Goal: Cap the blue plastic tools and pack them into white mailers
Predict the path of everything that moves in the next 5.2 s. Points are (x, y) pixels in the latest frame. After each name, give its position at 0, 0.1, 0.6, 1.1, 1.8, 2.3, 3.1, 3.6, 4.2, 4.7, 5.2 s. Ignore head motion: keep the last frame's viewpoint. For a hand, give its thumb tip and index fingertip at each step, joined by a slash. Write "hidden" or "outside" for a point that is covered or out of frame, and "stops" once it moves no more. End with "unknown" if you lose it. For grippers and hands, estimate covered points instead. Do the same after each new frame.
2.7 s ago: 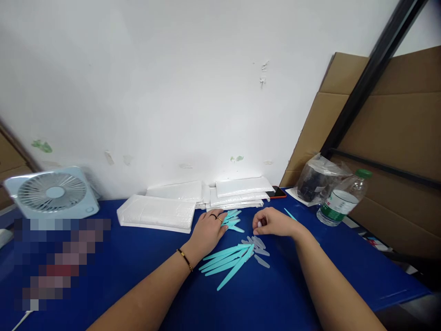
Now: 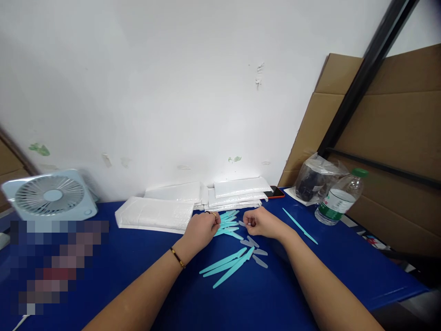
blue plastic tool: (223, 262) (223, 262) (223, 262) (228, 248) (226, 232) (227, 226) hidden hidden hidden hidden hidden
blue plastic tool: (234, 268) (234, 268) (234, 268) (234, 268) (234, 268) (234, 268) (224, 230) hidden hidden hidden hidden
translucent plastic cap: (253, 242) (253, 242) (253, 242) (250, 237) (250, 228) (242, 223) (249, 215) (242, 214) (235, 219) hidden hidden
left hand: (217, 225)/(218, 226) (218, 225)/(219, 226) (223, 223)/(223, 226) (223, 247)/(224, 249) (215, 234)/(216, 237) (220, 229)/(223, 228) (220, 225)/(218, 230) (215, 233)/(212, 234) (215, 238)/(211, 236) (230, 249)/(225, 218) (221, 225)/(223, 213)
right hand: (252, 230)/(248, 229) (252, 231)/(248, 230) (244, 226)/(240, 228) (254, 240)/(254, 237) (250, 235)/(249, 235) (242, 227)/(241, 225) (254, 218)/(250, 219) (245, 219)/(238, 219) (241, 224)/(232, 225) (235, 229)/(229, 225) (231, 225)/(226, 213)

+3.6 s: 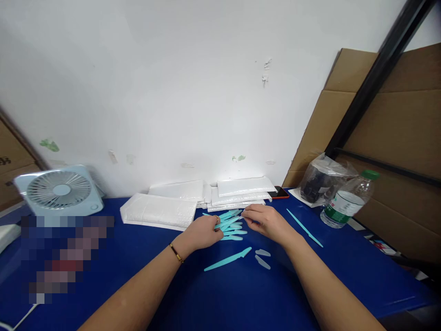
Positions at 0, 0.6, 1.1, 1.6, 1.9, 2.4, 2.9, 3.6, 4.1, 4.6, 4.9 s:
bunch of blue plastic tools: (229, 223) (229, 223) (227, 226) (226, 219) (225, 219) (225, 219) (225, 219) (225, 219) (228, 227) (232, 234) (233, 236)
blue plastic tool: (227, 260) (227, 260) (227, 260) (227, 260) (229, 263) (234, 246) (235, 241) (230, 235) hidden hidden hidden
translucent plastic cap: (263, 253) (263, 253) (263, 253) (263, 253) (263, 253) (250, 243) (246, 238) hidden hidden hidden hidden
translucent plastic cap: (263, 263) (263, 263) (263, 263) (263, 263) (263, 263) (263, 263) (263, 263) (262, 262) (255, 254) (263, 233) (264, 225)
translucent plastic cap: (245, 213) (237, 218) hidden hidden hidden hidden hidden hidden hidden hidden hidden
left hand: (218, 232)/(214, 233) (217, 236)/(214, 234) (232, 248)/(228, 217) (224, 224)/(225, 212) (235, 256)/(231, 241) (229, 248)/(229, 246) (228, 243)/(227, 244) (229, 238)/(231, 238) (223, 231)/(225, 216) (236, 270)/(237, 234) (235, 262)/(235, 230)
right hand: (248, 219)/(241, 219) (243, 224)/(235, 225) (237, 229)/(232, 224) (233, 224)/(229, 212) (262, 252)/(258, 239) (254, 247)/(253, 242) (255, 238)/(249, 238) (266, 266)/(263, 254) (261, 261)/(259, 255) (266, 238)/(268, 236) (266, 228)/(268, 228)

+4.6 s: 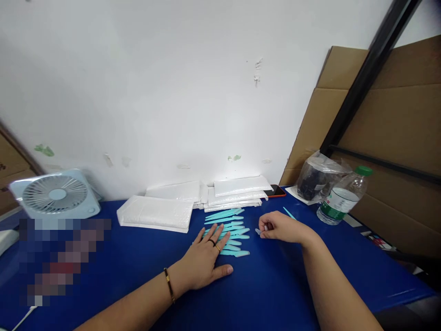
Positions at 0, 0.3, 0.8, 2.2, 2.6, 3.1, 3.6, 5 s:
bunch of blue plastic tools: (227, 234) (228, 236) (229, 242) (227, 245) (230, 245) (229, 256) (231, 260) (231, 270)
translucent plastic cap: (259, 232) (260, 223) (250, 236) (240, 231) hidden hidden hidden hidden
left hand: (231, 270)/(232, 234) (230, 261)/(231, 230) (228, 257)/(230, 242) (221, 233)/(218, 238) (227, 240)/(228, 223) (227, 281)/(225, 232) (228, 270)/(226, 261) (217, 274)/(215, 268)
right hand: (261, 236)/(264, 234) (261, 226)/(264, 227) (253, 241)/(253, 238) (243, 232)/(241, 234) (242, 221)/(234, 216) (245, 285)/(232, 231) (242, 267)/(236, 259) (241, 283)/(233, 272)

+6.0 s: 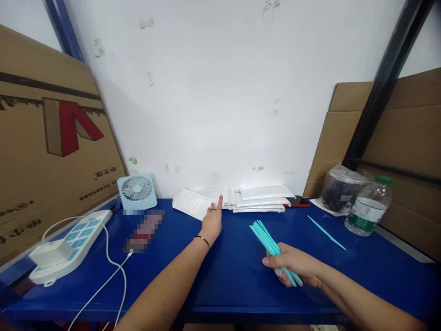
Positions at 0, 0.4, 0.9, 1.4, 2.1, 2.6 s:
bunch of blue plastic tools: (275, 252) (292, 238) (306, 237) (286, 224) (266, 212) hidden
white padded mailer: (196, 204) (215, 193) (237, 230) (238, 227) (245, 222) (238, 214)
left hand: (216, 220)/(221, 197) (209, 202)/(190, 180) (239, 253)/(229, 213) (239, 239)/(245, 211) (246, 233)/(253, 206) (240, 219)/(244, 201)
right hand: (264, 260)/(278, 267) (281, 246)/(294, 253) (296, 245)/(312, 254) (298, 228)/(298, 228) (274, 223)/(261, 206) (260, 198)/(255, 192)

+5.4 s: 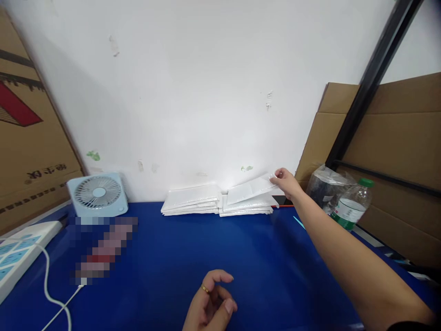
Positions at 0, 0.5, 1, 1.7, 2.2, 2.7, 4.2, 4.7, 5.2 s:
white padded mailer: (251, 189) (226, 261) (208, 240) (213, 241) (220, 213) (207, 210) (202, 231) (199, 220) (194, 202)
bunch of blue plastic tools: hidden hidden hidden hidden hidden (246, 243) (237, 250) (241, 260) (248, 260)
right hand: (270, 179)/(272, 176) (268, 284)/(250, 290) (262, 280)/(255, 255) (255, 278)/(253, 287) (255, 234)/(246, 229) (245, 227)/(245, 237) (249, 265)/(240, 234) (253, 274)/(243, 242) (251, 237)/(245, 227)

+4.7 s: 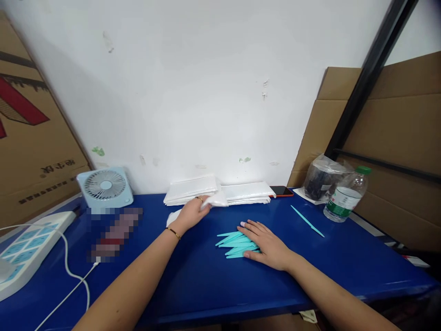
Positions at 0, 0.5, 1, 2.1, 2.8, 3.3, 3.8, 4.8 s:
white padded mailer: (196, 208) (191, 191) (189, 192) (183, 215) (179, 214) stops
blue plastic tool: hidden (222, 212) (223, 218) (236, 218) (237, 212) stops
blue plastic tool: hidden hidden hidden (236, 232) (236, 232) (239, 233) (243, 224) (237, 221)
translucent plastic cap: hidden hidden hidden (250, 219) (254, 214) (252, 210) stops
left hand: (212, 205)/(214, 198) (175, 179)/(183, 175) (173, 183)/(181, 179) (196, 229)/(200, 213) (226, 214)/(229, 210) (236, 234)/(234, 234) (234, 223)/(231, 226) (232, 225)/(228, 222)
right hand: (247, 254)/(239, 228) (244, 222)/(240, 214) (225, 217)/(225, 218) (248, 222)/(249, 221) (254, 214)/(256, 214) (252, 228)/(253, 227) (256, 219)/(257, 220) (253, 223)/(253, 222)

